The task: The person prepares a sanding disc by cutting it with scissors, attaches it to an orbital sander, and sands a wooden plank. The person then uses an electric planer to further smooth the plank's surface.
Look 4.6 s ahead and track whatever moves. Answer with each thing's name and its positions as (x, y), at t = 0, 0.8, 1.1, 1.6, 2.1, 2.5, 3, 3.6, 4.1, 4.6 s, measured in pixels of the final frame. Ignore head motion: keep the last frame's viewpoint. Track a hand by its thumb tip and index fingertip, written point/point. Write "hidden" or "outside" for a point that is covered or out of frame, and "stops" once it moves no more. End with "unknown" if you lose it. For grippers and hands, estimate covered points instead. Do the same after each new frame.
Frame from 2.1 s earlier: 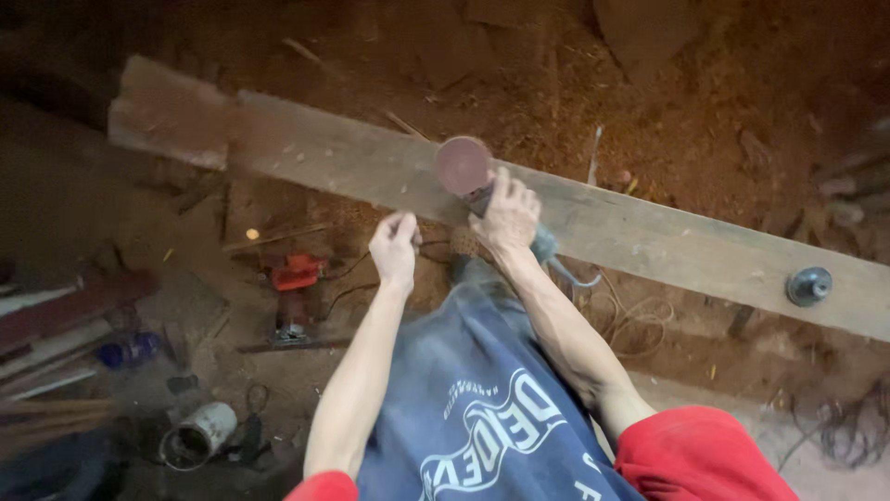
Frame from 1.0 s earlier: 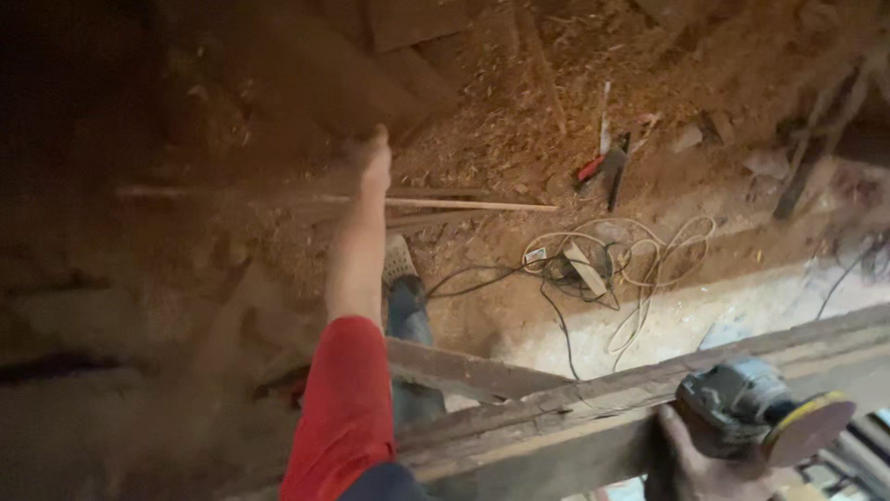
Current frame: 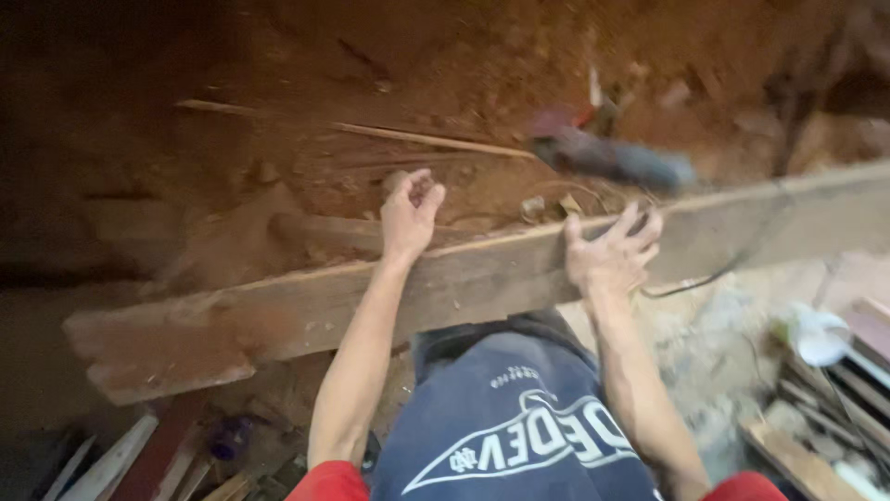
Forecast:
angle grinder with sanding disc: (605, 156) (523, 116) (523, 116) (523, 116) (523, 116) (523, 116) (523, 116) (523, 116) (523, 116) hidden
wooden panel with dark red border: outside outside outside (280, 2) (270, 345) (277, 346) (337, 292) stops
black power cord: (737, 257) (737, 257) (737, 257) (737, 257) (737, 257) (737, 257) (737, 257) (580, 183) (640, 118) (692, 390)
left hand: (440, 194)/(428, 180) (433, 165)/(424, 157) (363, 184)/(350, 175) (309, 172)/(345, 167) (303, 293)/(295, 268) (356, 272)/(358, 267) (462, 268)/(452, 272) (647, 210)/(616, 199) (703, 201)/(675, 179) (539, 358)/(534, 348)
right hand: (571, 229)/(639, 202) (482, 154)/(493, 141) (420, 65)/(425, 55) (376, 95)/(380, 85) (464, 277)/(466, 263) (488, 279)/(497, 253) (569, 251)/(574, 234) (544, 140)/(544, 154) (607, 80)/(603, 88) (594, 194)/(585, 175)

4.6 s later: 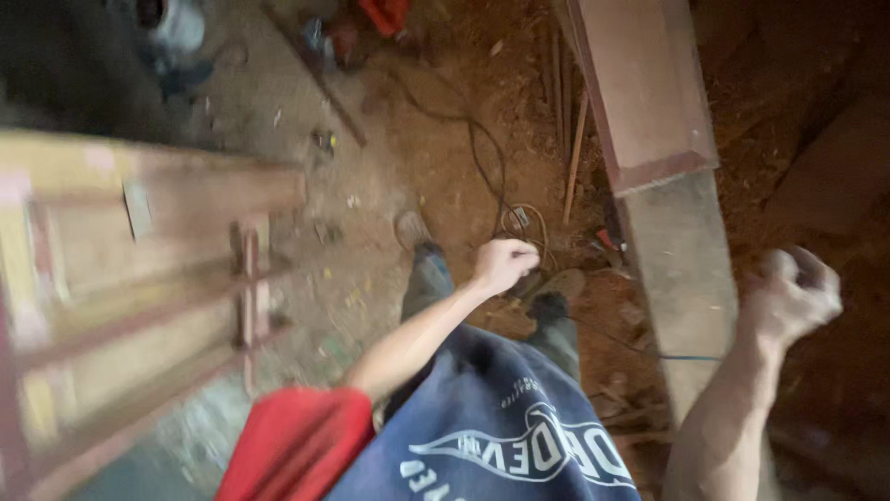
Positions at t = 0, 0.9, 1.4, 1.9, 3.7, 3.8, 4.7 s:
red electric planer: (384, 14) (384, 14) outside (493, 86) (520, 166) (520, 142) (517, 234)
left hand: (533, 262)/(532, 256) (344, 93)/(349, 97) (303, 162)/(301, 171) (362, 42)/(362, 40) unknown
right hand: (770, 248)/(785, 236) (392, 49)/(412, 41) outside (472, 65)/(477, 90) (484, 186)/(510, 199) (475, 157)/(501, 169) (489, 266)/(512, 258)

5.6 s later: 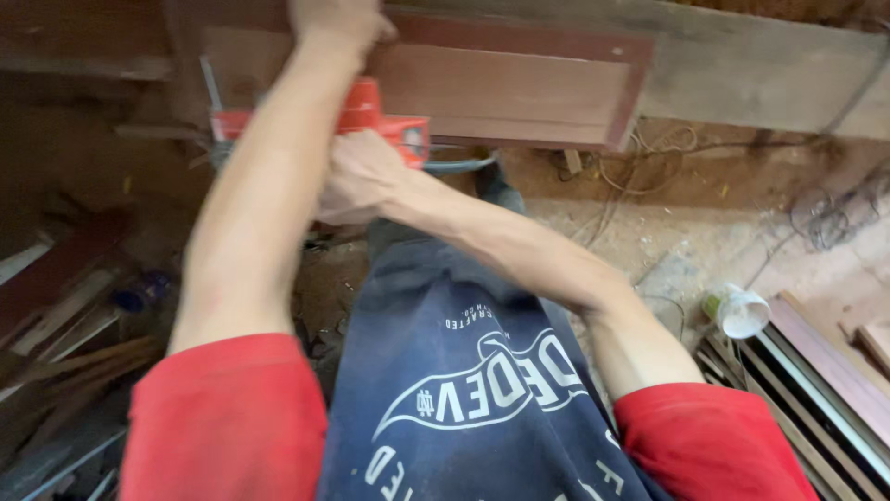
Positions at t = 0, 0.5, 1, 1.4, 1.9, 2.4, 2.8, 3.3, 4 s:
wooden panel with dark red border: (410, 77) (409, 65) (417, 89) (461, 88) (386, 74) (397, 65) (439, 88) (399, 64) (400, 65)
red electric planer: (327, 136) (621, 152) (422, 155) (237, 137) (559, 153) (512, 152) (270, 148) (428, 128) (535, 146)
left hand: (374, 38)/(358, 11) (364, 38)/(347, 21) (383, 29)/(354, 6) (434, 43)/(410, 17) outside/(341, 10) (364, 18)/(349, 1) outside outside (368, 8)/(348, 3)
right hand: (307, 203)/(340, 173) (641, 202)/(656, 175) (412, 205)/(435, 180) (232, 196)/(245, 172) (570, 199)/(591, 179) (524, 203)/(535, 179) (276, 193)/(307, 170) (424, 180)/(447, 163) (535, 198)/(553, 176)

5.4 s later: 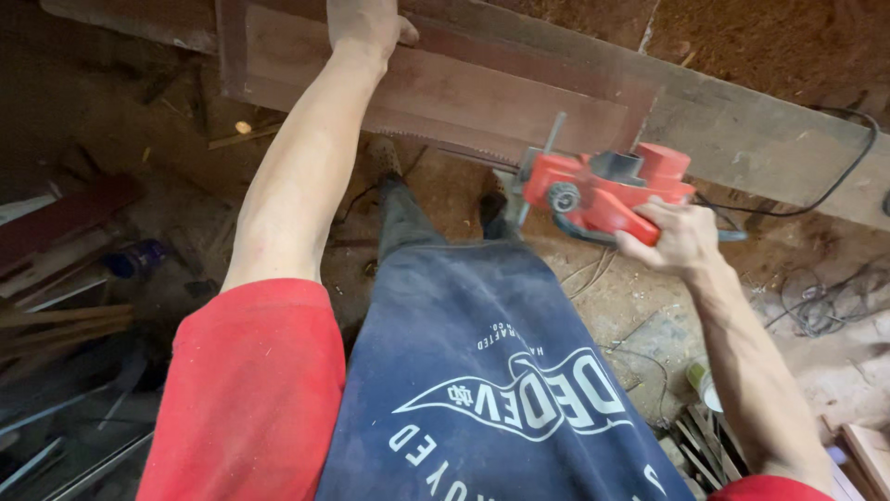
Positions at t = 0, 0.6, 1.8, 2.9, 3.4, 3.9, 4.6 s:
wooden panel with dark red border: (438, 84) (473, 87) (454, 83) (458, 79) (492, 84) (529, 89) (434, 50)
red electric planer: (609, 192) (499, 157) (654, 197) (508, 155) (447, 140) (303, 86) (652, 171)
left hand: (408, 22)/(400, 27) outside/(439, 7) (389, 65)/(403, 26) (408, 26)/(387, 11) unknown
right hand: (616, 233)/(629, 214) (489, 209)/(510, 192) (663, 240)/(677, 221) (487, 198)/(515, 185) (421, 178)/(453, 170) (288, 151)/(319, 129) (630, 223)/(662, 213)

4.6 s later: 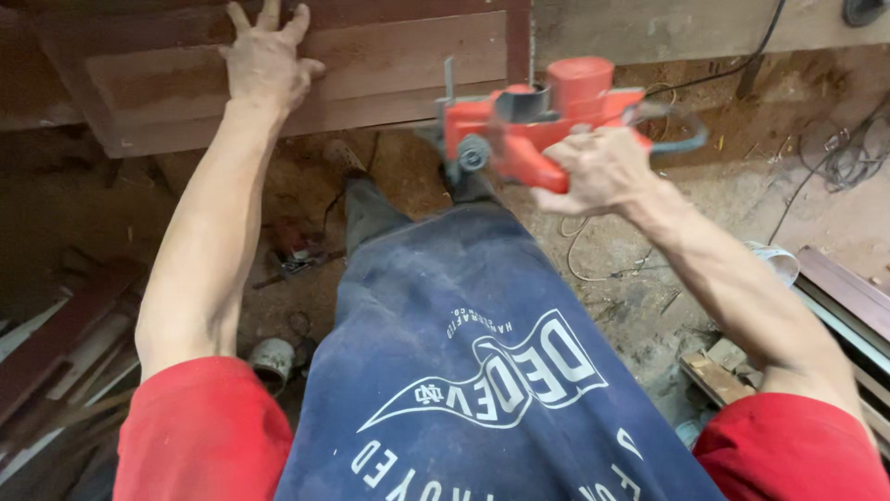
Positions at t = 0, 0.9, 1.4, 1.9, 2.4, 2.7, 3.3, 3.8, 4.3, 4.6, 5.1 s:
wooden panel with dark red border: (299, 67) (329, 86) (307, 87) (314, 81) (347, 57) (326, 56) (328, 60) (348, 41) (319, 74) (343, 72) (373, 70)
red electric planer: (545, 128) (510, 140) (433, 141) (406, 134) (367, 126) (260, 147) (123, 194) (495, 161) (598, 111) (587, 120) (512, 120)
left hand: (318, 66)/(299, 7) (318, 69)/(309, 66) (312, 51)/(309, 50) (315, 48)/(315, 41) outside outside/(332, 8) (366, 21)/(338, 17) (372, 46)/outside (335, 82)/(306, 21) (344, 72)/(328, 23) (352, 48)/(346, 61)
right hand: (538, 189)/(570, 168) (511, 192)/(523, 164) (427, 196)/(449, 171) (400, 192)/(420, 168) (360, 180)/(376, 156) (292, 189)/(304, 165) (140, 241)/(147, 209) (501, 213)/(516, 189) (606, 168)/(619, 142) (594, 175)/(605, 145) (508, 177)/(522, 151)

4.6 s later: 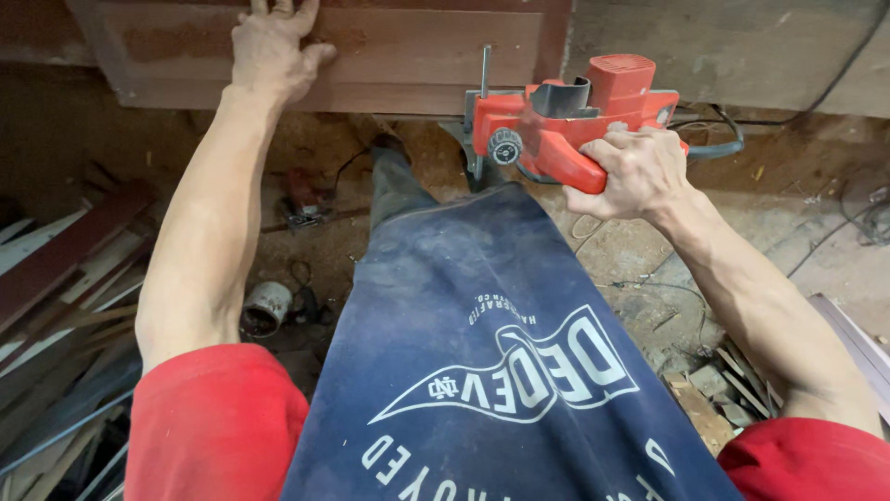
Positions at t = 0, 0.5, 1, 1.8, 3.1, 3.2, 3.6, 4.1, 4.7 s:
wooden panel with dark red border: (327, 49) (359, 50) (331, 46) (365, 25) outside outside outside outside outside
red electric planer: (573, 128) (494, 121) (437, 116) (278, 108) (649, 147) (666, 164) (687, 159) (640, 148) (625, 99)
left hand: (328, 50)/outside (336, 25)/(331, 37) (320, 2)/outside outside outside outside (369, 16)/(362, 32) outside/(413, 4) (405, 55)/(409, 54)
right hand: (574, 186)/(589, 156) (485, 180)/(502, 154) (424, 179)/(448, 154) (304, 147)/(327, 129) (659, 165)/(654, 164) (683, 177)/(674, 175) (736, 177)/(713, 172) (680, 175)/(669, 166) (637, 163)/(644, 142)

